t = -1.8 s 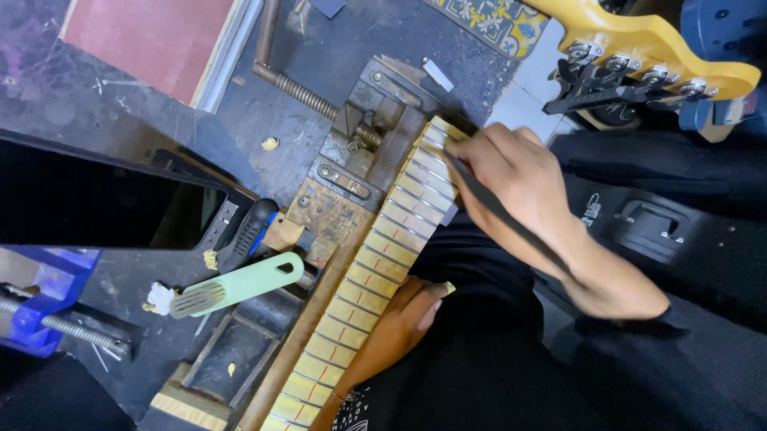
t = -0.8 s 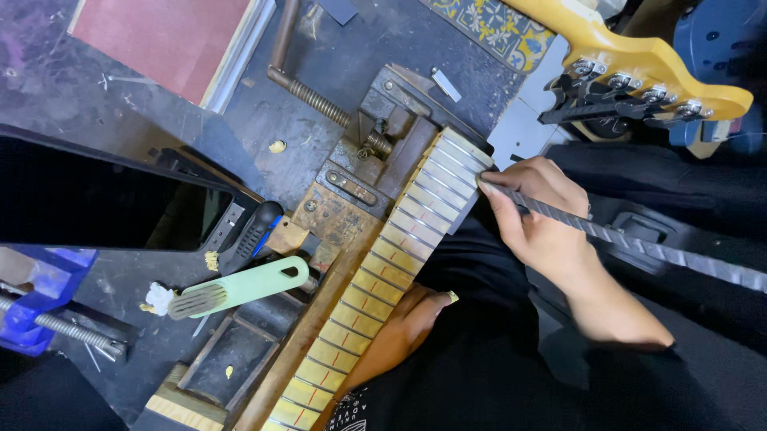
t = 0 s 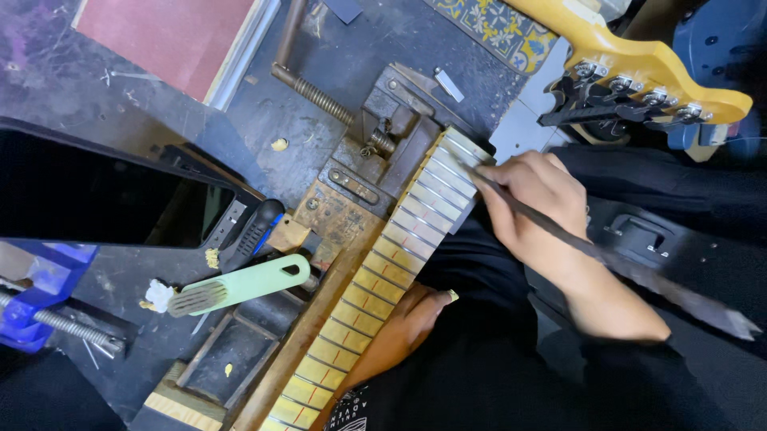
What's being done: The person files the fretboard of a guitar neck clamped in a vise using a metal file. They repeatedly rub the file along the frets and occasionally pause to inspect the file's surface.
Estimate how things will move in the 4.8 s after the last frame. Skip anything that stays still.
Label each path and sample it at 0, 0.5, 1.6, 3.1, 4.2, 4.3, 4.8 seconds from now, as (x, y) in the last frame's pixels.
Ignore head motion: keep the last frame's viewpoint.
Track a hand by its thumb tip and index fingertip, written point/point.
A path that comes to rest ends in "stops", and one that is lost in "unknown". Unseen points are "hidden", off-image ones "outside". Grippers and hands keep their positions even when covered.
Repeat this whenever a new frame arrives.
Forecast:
long thin grey ridged file strip: (605, 256) (585, 260) (439, 218) (470, 196) (565, 279) (526, 275) (518, 269)
right hand: (478, 179)/(484, 176) (481, 183)/(490, 182) (457, 151)/(448, 145) (441, 155)/(446, 151) (485, 179)/(492, 179) (491, 177)/(480, 171) (489, 172)/(475, 166)

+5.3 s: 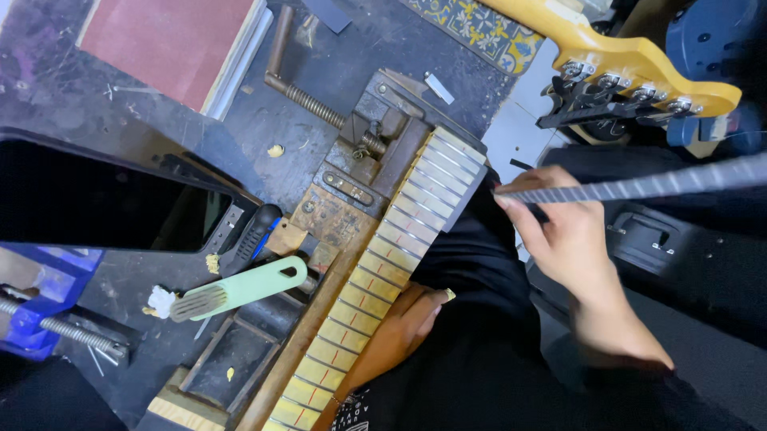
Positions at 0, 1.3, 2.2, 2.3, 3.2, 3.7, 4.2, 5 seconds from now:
long thin grey ridged file strip: (635, 188) (617, 199) (525, 188) (552, 142) (433, 218) (480, 265) (622, 214) (613, 173)
right hand: (505, 202)/(498, 191) (482, 183)/(480, 175) (438, 155)/(444, 160) (437, 156)/(442, 152) (438, 154)/(434, 148) (454, 167)/(452, 158) (489, 199)/(487, 192) (478, 181)/(525, 219)

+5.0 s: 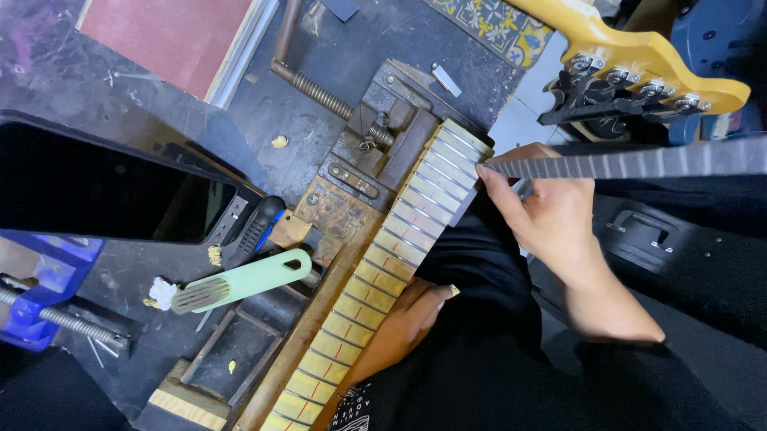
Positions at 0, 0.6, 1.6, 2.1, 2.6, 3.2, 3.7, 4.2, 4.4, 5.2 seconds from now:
long thin grey ridged file strip: (623, 164) (581, 57) (526, 50) (550, 49) (594, 57) (604, 87) (611, 82) (641, 135) (645, 171) (620, 160)
right hand: (485, 171)/(532, 210) (443, 140)/(477, 161) (440, 134)/(482, 152) (442, 139)/(484, 159) (456, 147)/(504, 170) (461, 154)/(484, 168) (461, 149)/(477, 155) (508, 170)/(547, 202) (506, 173)/(521, 178) (474, 164)/(472, 155)

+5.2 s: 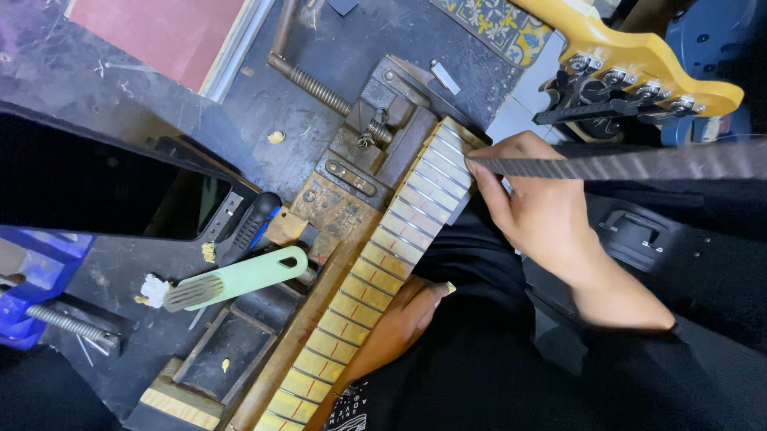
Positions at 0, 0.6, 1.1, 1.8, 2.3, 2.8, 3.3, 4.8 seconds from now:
long thin grey ridged file strip: (621, 166) (502, 228) (493, 199) (490, 222) (580, 218) (660, 251) (622, 233) (653, 238)
left hand: (436, 297)/(451, 285) (439, 295)/(449, 282) (436, 298)/(450, 286) (434, 298)/(447, 287) (439, 300)/(453, 292) (460, 310)/(466, 291) (498, 280)/(493, 272) (497, 268)/(469, 225)
right hand: (475, 167)/(473, 157) (454, 153)/(451, 141) (443, 149)/(444, 144) (451, 156)/(451, 144) (502, 208)/(504, 201) (493, 247)/(496, 238) (501, 280)/(494, 267) (533, 232)/(525, 222)

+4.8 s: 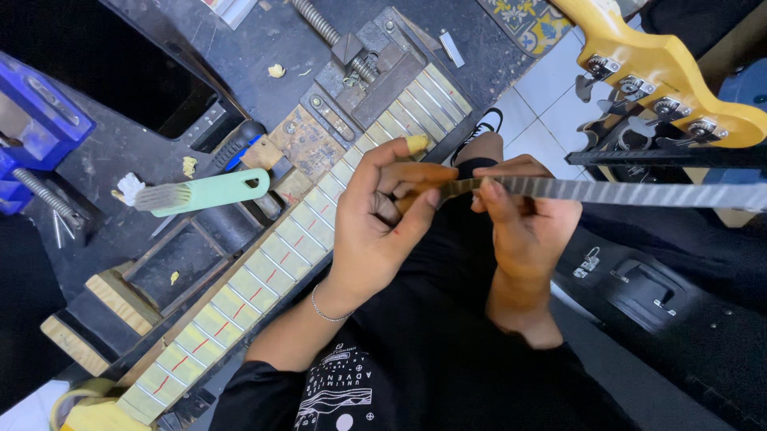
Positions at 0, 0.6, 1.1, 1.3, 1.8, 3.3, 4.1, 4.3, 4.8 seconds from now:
long thin grey ridged file strip: (605, 193) (617, 176) (618, 212) (620, 195) (592, 157) (606, 208) (606, 209) (602, 200) (582, 144)
left hand: (434, 198)/(414, 147) (445, 203)/(428, 155) (461, 216)/(440, 171) (457, 207)/(434, 148) (452, 193)/(429, 133) (443, 210)/(431, 226) (422, 209)/(412, 198) (420, 208)/(411, 203) (427, 261)/(432, 239)
right hand: (486, 179)/(485, 173) (469, 184)/(490, 187) (470, 208)/(481, 205) (468, 207)/(476, 193) (484, 183)/(475, 184) (462, 200)/(462, 196) (438, 213)/(446, 209) (429, 210)/(439, 207) (432, 144)/(434, 151)

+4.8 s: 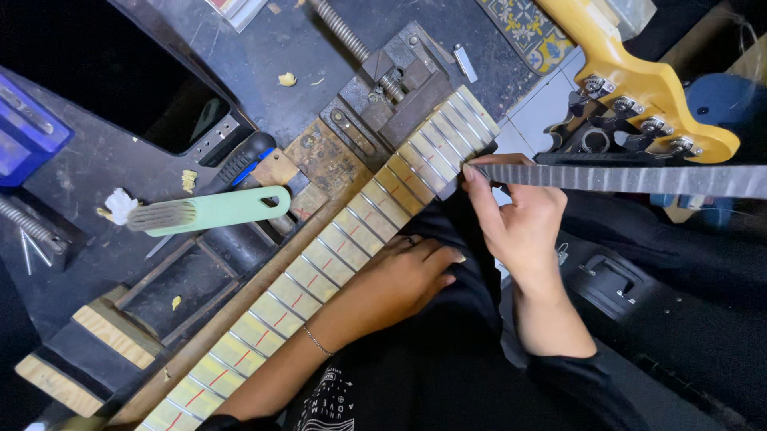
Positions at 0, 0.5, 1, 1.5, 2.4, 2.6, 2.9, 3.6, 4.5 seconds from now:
long thin grey ridged file strip: (623, 180) (612, 156) (596, 121) (594, 115) (606, 126) (547, 42) (616, 142) (602, 76) (612, 118)
left hand: (454, 280)/(455, 258) (437, 261)/(452, 241) (435, 263)/(452, 249) (435, 259)/(453, 245) stops
right hand: (470, 171)/(471, 177) (476, 165)/(479, 168) (449, 146)/(472, 165) (448, 147)/(474, 171) (467, 164)/(493, 185) (432, 127)/(466, 152) (471, 173)/(498, 197) (437, 135)/(468, 158) (467, 165)/(498, 186)

